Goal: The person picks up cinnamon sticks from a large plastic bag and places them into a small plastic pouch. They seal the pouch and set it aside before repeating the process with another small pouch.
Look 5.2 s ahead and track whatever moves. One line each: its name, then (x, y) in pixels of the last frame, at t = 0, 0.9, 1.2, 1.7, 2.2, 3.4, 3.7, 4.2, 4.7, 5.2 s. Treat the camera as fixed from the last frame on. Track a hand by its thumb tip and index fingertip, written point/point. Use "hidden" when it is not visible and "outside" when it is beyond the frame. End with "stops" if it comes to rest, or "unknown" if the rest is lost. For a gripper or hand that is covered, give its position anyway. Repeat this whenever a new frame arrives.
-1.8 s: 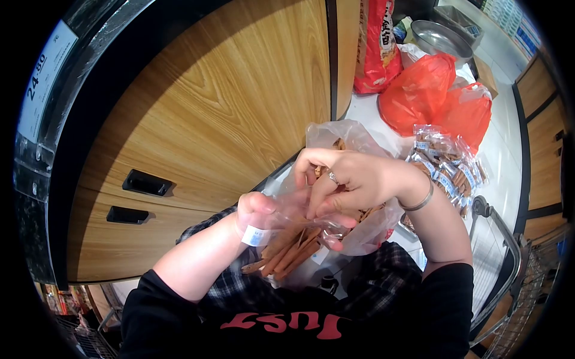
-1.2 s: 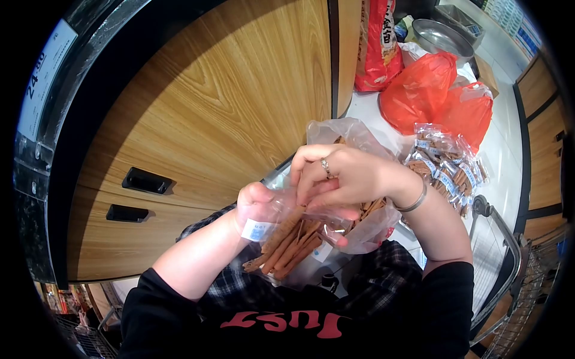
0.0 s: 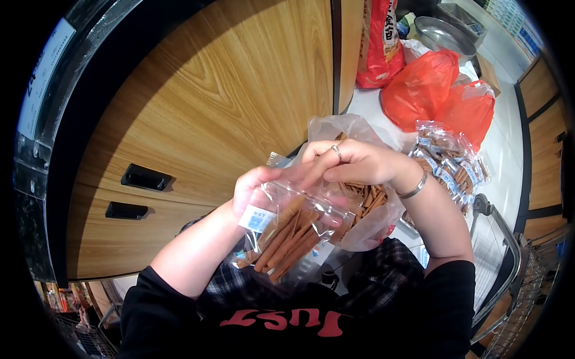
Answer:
small clear zip pouch: (287, 232) (323, 237) (319, 223) (324, 221) (311, 225) (312, 233) (314, 225) (314, 221) (307, 224) (313, 227)
long cinnamon stick: (281, 221) (325, 183) (390, 146) hidden hidden hidden hidden hidden hidden hidden
cinnamon stick: hidden hidden hidden hidden (379, 135) (315, 233) hidden hidden hidden hidden
thick cinnamon stick: hidden hidden hidden hidden hidden hidden hidden hidden (369, 121) (326, 182)
left hand: (282, 162)/(332, 157) (295, 208)/(359, 193) (291, 221)/(344, 182) (299, 226)/(344, 182) (293, 210)/(344, 177) (299, 205)/(351, 191) (288, 197)/(348, 171) (286, 201)/(348, 174) (289, 203)/(348, 176) (295, 196)/(354, 180)
right hand: (325, 175)/(306, 183) (338, 153)/(326, 150) (403, 103)/(390, 108) (374, 187)/(375, 187) (403, 113)/(408, 106) (345, 184)/(331, 208) (347, 171)/(351, 175) (373, 179)/(373, 179) (400, 97)/(390, 91) (351, 160)/(339, 145)

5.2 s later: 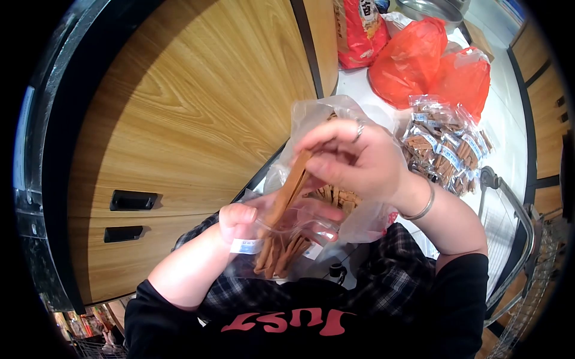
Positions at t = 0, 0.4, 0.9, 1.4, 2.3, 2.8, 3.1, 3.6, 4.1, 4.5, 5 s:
small clear zip pouch: (280, 242) (277, 245) (280, 244) (272, 239) (285, 242) (273, 236) (279, 240) (276, 235) (276, 236) (276, 236) (265, 277)
thick cinnamon stick: (287, 190) (264, 236) (259, 256) (252, 251) (264, 253) (255, 247) (259, 250) (261, 248) hidden hidden hidden
cinnamon stick: hidden hidden hidden hidden hidden (334, 118) (332, 169) (304, 186) (277, 217) (278, 217) (244, 280)
left hand: (247, 214)/(331, 179) (250, 207)/(320, 194) (233, 217)/(322, 177) (224, 210)/(315, 173) (244, 208)/(330, 171) (252, 204)/(324, 170) (258, 204)/(332, 177) (264, 202)/(330, 171) (270, 192)/(319, 179) (266, 189)/(325, 176) (250, 238)/(314, 207)
right hand: (313, 161)/(299, 144) (297, 206)/(286, 195) (322, 133)/(312, 135) (367, 177)/(364, 174) (361, 187)/(359, 184) (365, 114)/(361, 112) (376, 144)/(365, 136) (327, 154)/(319, 163) (307, 195)/(299, 189) (310, 180)/(313, 184) (284, 241)/(278, 237)

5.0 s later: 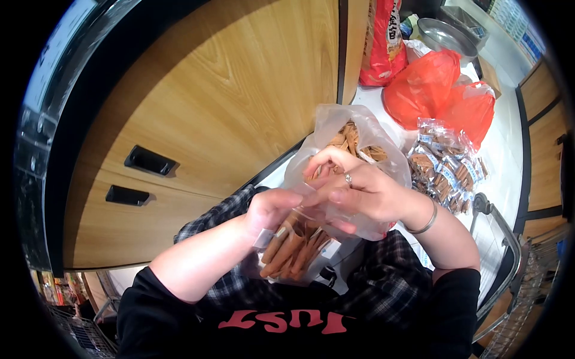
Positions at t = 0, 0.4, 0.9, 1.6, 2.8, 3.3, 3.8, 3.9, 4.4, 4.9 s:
small clear zip pouch: (296, 241) (266, 318) (312, 358) outside outside (285, 141) (287, 103) (288, 102) (285, 128) (163, 259)
cinnamon stick: hidden hidden hidden hidden hidden hidden hidden hidden (397, 137) (483, 326)
left hand: (297, 195)/(346, 184) (265, 287)/(312, 274) outside/(322, 345) outside unknown
right hand: (330, 199)/(319, 200) (281, 323)/(274, 305) (322, 358)/(332, 350) outside outside/(422, 355) (303, 128)/(325, 86) (367, 168)/(370, 169) (373, 179)/(373, 180) (413, 118)/(417, 117) (501, 320)/(498, 318)

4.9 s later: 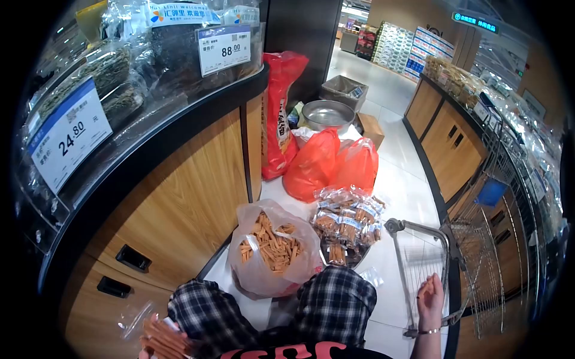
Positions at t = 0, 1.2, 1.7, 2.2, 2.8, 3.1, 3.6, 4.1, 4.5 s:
small clear zip pouch: (160, 334) (257, 267) (264, 275) (268, 280) (263, 274) (263, 275) (263, 282) (263, 276) (265, 270)
cinnamon stick: (426, 285) (288, 226) (275, 246) (276, 241) (270, 247) (263, 256) hidden hidden hidden
left hand: (140, 316)/(155, 317) (249, 263)/(278, 259) (242, 245)/(280, 263) (260, 257)/(273, 262) (259, 254)/(263, 258) (256, 250)/(264, 257) (260, 258)/(267, 263) (258, 253)/(266, 255) (271, 280)/(266, 265)
right hand: (438, 273)/(434, 273) (302, 216)/(308, 209) (287, 232)/(295, 231) (290, 223)/(298, 226) (288, 230)/(296, 231) (280, 238)/(288, 238) (280, 272)/(267, 260) (279, 267)/(277, 262) (277, 263)/(278, 258)

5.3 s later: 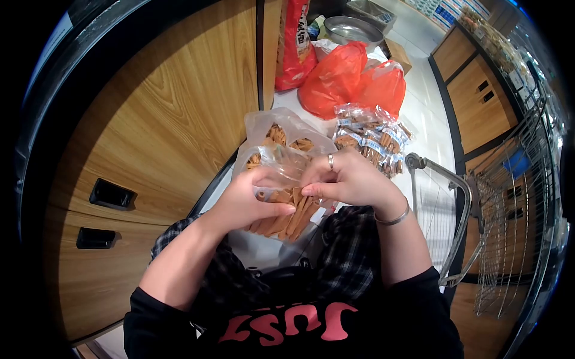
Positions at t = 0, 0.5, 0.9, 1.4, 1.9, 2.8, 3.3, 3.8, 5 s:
small clear zip pouch: (286, 199) (286, 194) (253, 159) (266, 147) (269, 172) (264, 308) outside (269, 355) outside
short cinnamon stick: hidden hidden hidden hidden (300, 120) (258, 283) outside outside outside
left hand: (293, 206)/(291, 185) (285, 199)/(280, 179) (246, 157)/(244, 141) (263, 156)/(259, 136) (268, 172)/(260, 160) (271, 316)/(266, 284) outside/(268, 356) outside/(270, 337) (306, 357)/(292, 348)
right hand: (305, 188)/(309, 183) (316, 195)/(315, 188) (303, 144)/(302, 148) (297, 173)/(295, 171) (301, 120)/(302, 111) (268, 288)/(271, 279) outside outside outside

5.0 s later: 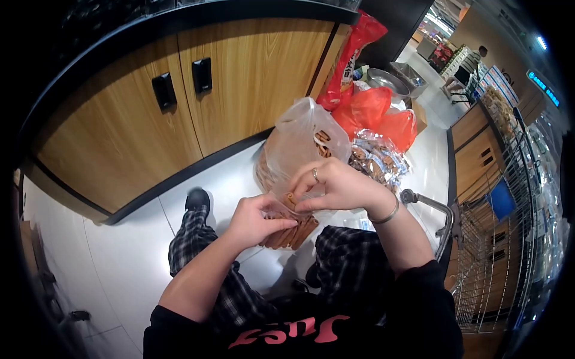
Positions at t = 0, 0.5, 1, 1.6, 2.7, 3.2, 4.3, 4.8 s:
small clear zip pouch: (289, 224) (307, 223) (308, 191) (300, 164) (317, 203) (318, 224) (304, 231) (304, 223)
short cinnamon stick: (291, 201) (308, 206) hidden hidden hidden hidden hidden hidden
left hand: (293, 224)/(283, 211) (310, 219)/(303, 207) (315, 187)/(313, 178) (308, 155)/(310, 150) (327, 162)/(331, 181) (328, 217)/(332, 206) (311, 222)/(316, 211) (306, 219)/(309, 210)
right hand: (303, 208)/(300, 196) (316, 202)/(313, 197) (324, 179)/(323, 179) (316, 152)/(320, 149) (344, 195)/(340, 184) (343, 219)/(342, 209) (326, 233)/(330, 230) (319, 218)/(321, 210)

